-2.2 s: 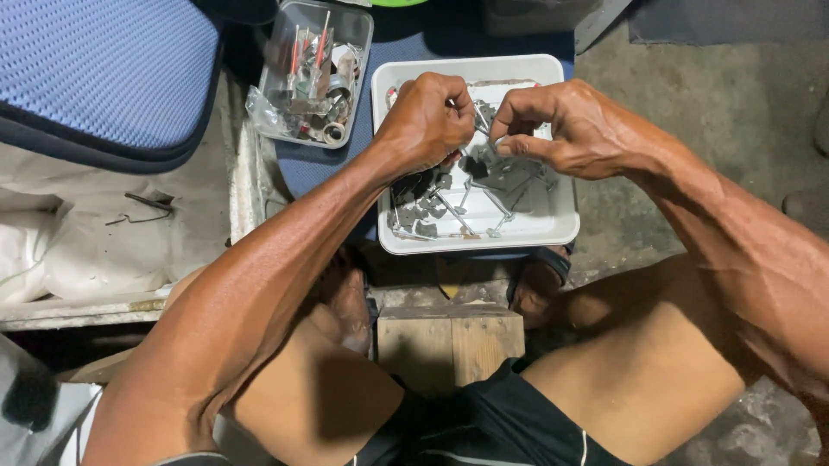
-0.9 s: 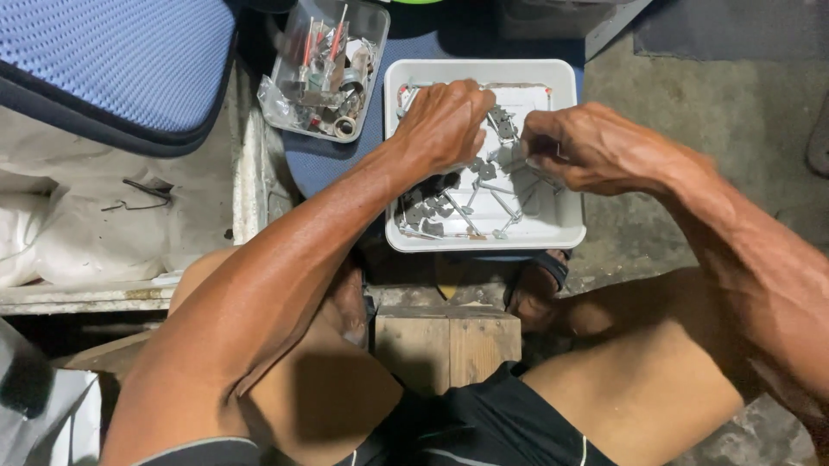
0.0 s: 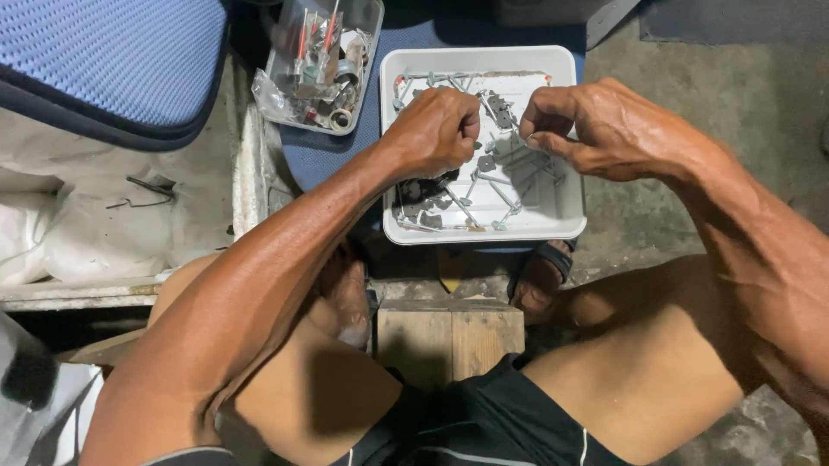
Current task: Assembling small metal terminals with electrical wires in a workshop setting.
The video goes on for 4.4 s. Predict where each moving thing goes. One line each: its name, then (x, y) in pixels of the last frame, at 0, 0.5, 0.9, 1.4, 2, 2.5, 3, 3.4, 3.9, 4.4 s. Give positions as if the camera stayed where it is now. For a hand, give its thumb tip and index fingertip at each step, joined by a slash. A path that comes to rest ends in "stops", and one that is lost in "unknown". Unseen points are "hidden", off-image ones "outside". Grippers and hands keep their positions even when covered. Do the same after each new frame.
silver roofing nail: (521, 132) (520, 115) (522, 126) (529, 127) (542, 115) hidden hidden hidden hidden hidden
silver roofing nail: hidden hidden hidden hidden hidden (546, 97) (528, 61) (518, 76) (502, 82) (495, 81)
dark rubber washer: hidden hidden hidden hidden hidden (509, 114) (485, 92) (496, 93) (489, 93) hidden
left hand: (455, 138)/(462, 144) (474, 129)/(478, 127) (462, 103)/(472, 103) (490, 129)/(478, 141) (503, 111)/(505, 121) (505, 116)/(499, 114) (477, 91)/(477, 93) (489, 89)/(489, 86) (484, 89)/(485, 88) (486, 73)/(483, 76)
right hand: (540, 139)/(531, 137) (551, 128)/(538, 128) (550, 128)/(537, 126) (559, 137)/(545, 139) (566, 129)/(557, 129) (571, 101)/(561, 96) (533, 73)/(531, 72) (521, 82)/(519, 82) (505, 84)/(497, 71) (514, 95)/(503, 76)

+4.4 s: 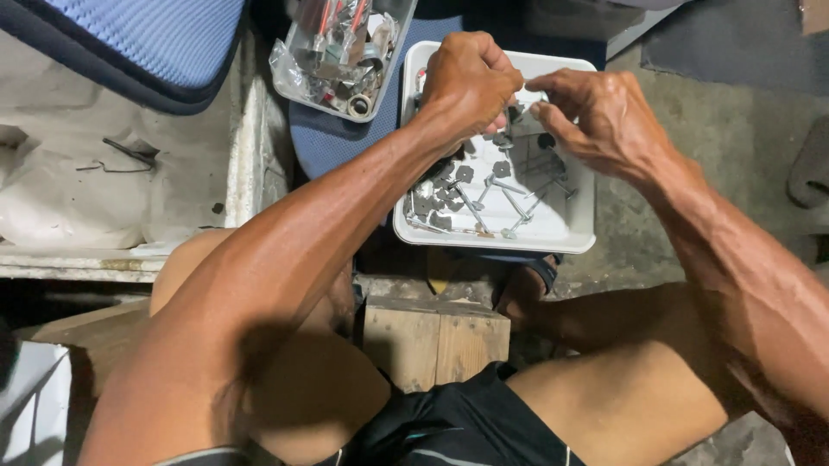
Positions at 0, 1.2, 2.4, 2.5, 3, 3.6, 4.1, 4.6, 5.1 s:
silver roofing nail: hidden hidden hidden hidden (551, 138) (544, 144) (547, 136) (556, 119) hidden
left hand: (515, 79)/(513, 82) (570, 109)/(566, 112) (495, 155)/(503, 154) (493, 165)/(498, 164) (496, 139)/(505, 152) (527, 122)/(525, 132) (526, 123)/(527, 130) (546, 113)/(544, 120) (453, 128)/(458, 144)
right hand: (540, 104)/(529, 84) (626, 97)/(627, 83) (574, 167)/(559, 160) (570, 165)/(555, 159) (576, 154)/(578, 150) (572, 163)/(579, 161) (567, 148)/(580, 150) (563, 130)/(572, 120) (571, 183)/(570, 172)

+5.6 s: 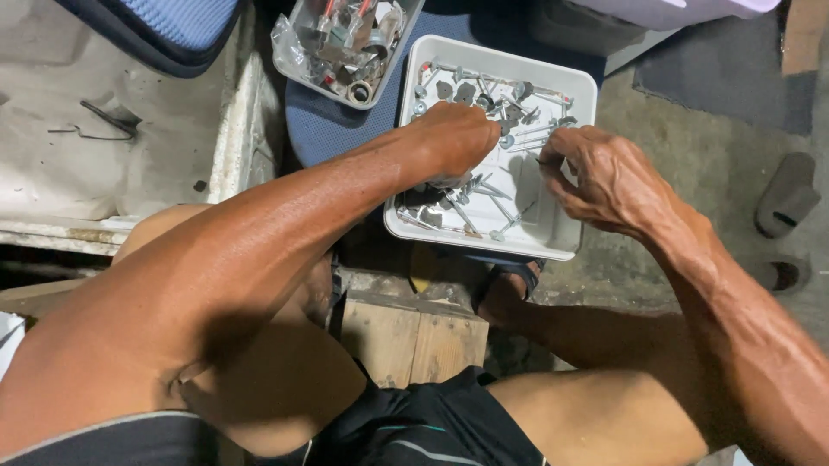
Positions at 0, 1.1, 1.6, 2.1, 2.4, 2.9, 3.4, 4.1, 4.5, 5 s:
silver roofing nail: hidden (542, 127) (553, 110) hidden hidden hidden hidden hidden hidden hidden
left hand: (468, 146)/(468, 156) (527, 124)/(532, 133) (541, 106)/(537, 116) (432, 105)/(451, 128) (456, 99)/(467, 119) (474, 110)/(488, 115) (512, 114)/(515, 111) (531, 105)/(534, 110) (453, 135)/(447, 139) (459, 151)/(462, 149)
right hand: (552, 178)/(550, 167) (548, 132)/(547, 143) (560, 114)/(564, 109) (551, 150)/(550, 138) (550, 143)/(553, 141) (563, 139)/(559, 137) (555, 144)/(558, 151) (537, 114)/(550, 112) (555, 136)/(542, 124) (555, 129)/(559, 131)

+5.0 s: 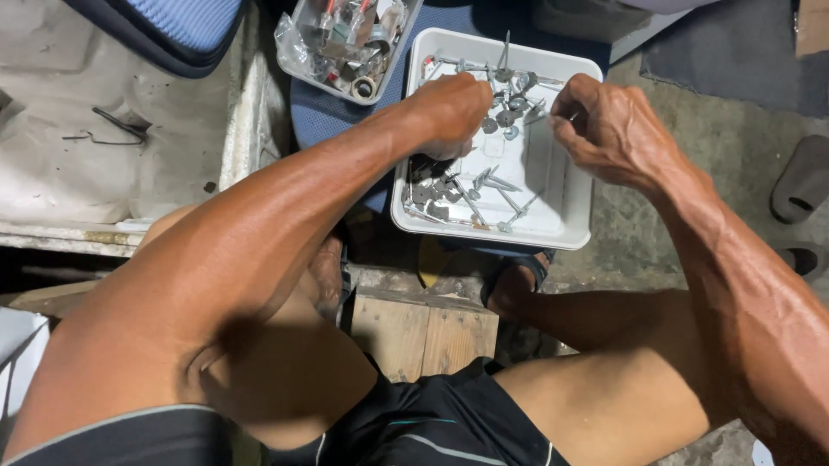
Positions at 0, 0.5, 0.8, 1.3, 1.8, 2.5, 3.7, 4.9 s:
silver roofing nail: (541, 116) (521, 124) (521, 119) (522, 107) hidden hidden hidden hidden
silver roofing nail: hidden hidden hidden hidden hidden (522, 134) (536, 92) hidden
left hand: (463, 143)/(465, 141) (502, 115)/(504, 110) (503, 109)/(510, 110) (521, 110)/(521, 110) (429, 102)/(445, 128) (431, 77)/(438, 112) (510, 103)/(513, 103) (442, 125)/(457, 136)
right hand: (559, 118)/(563, 119) (543, 133)/(540, 137) (542, 127)/(537, 130) (532, 113)/(542, 112) (499, 174)/(496, 173) (538, 139)/(524, 133) (545, 90)/(545, 81) (510, 155)/(508, 156)

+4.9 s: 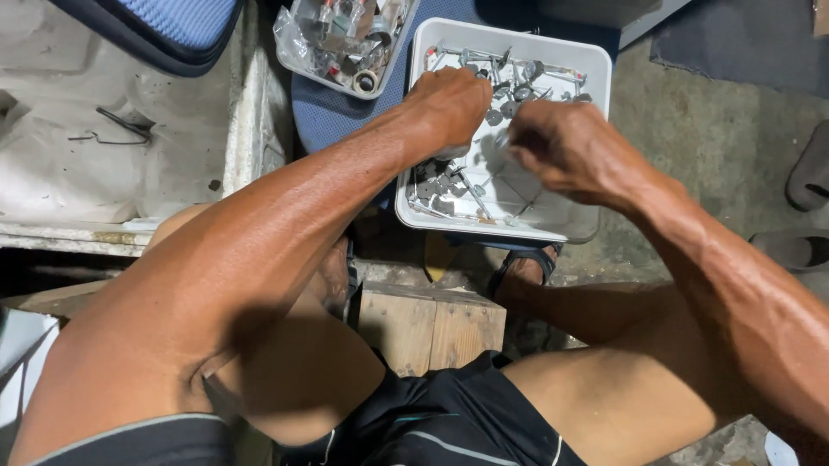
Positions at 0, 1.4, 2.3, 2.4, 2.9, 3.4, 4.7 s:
left hand: (448, 116)/(463, 126) (512, 104)/(515, 106) (437, 107)/(438, 133) (437, 103)/(443, 132) (478, 121)/(485, 118) (503, 124)/(506, 114) (434, 116)/(451, 130)
right hand: (518, 144)/(516, 146) (523, 88)/(532, 77) (498, 192)/(481, 179) (493, 185)/(486, 180) (524, 113)/(559, 87) (527, 95)/(539, 77) (538, 167)/(523, 151)

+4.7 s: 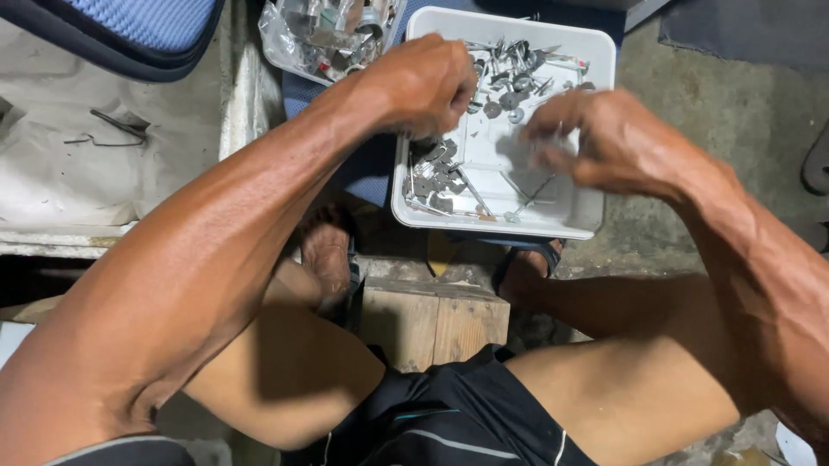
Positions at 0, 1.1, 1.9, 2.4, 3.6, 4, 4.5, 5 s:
silver roofing nail: hidden hidden (516, 132) (542, 67) hidden hidden hidden hidden
left hand: (430, 109)/(448, 124) (467, 130)/(464, 134) (506, 122)/(497, 123) (535, 71)/(539, 67) (451, 83)/(466, 105) (452, 81)/(471, 108) (424, 130)/(440, 131) (430, 80)/(447, 94)
right hand: (539, 161)/(524, 144) (540, 177)/(532, 174) (532, 160)/(531, 154) (568, 66)/(570, 60) (566, 117)/(578, 95) (572, 111)/(592, 104) (510, 160)/(507, 165) (520, 148)/(509, 151)

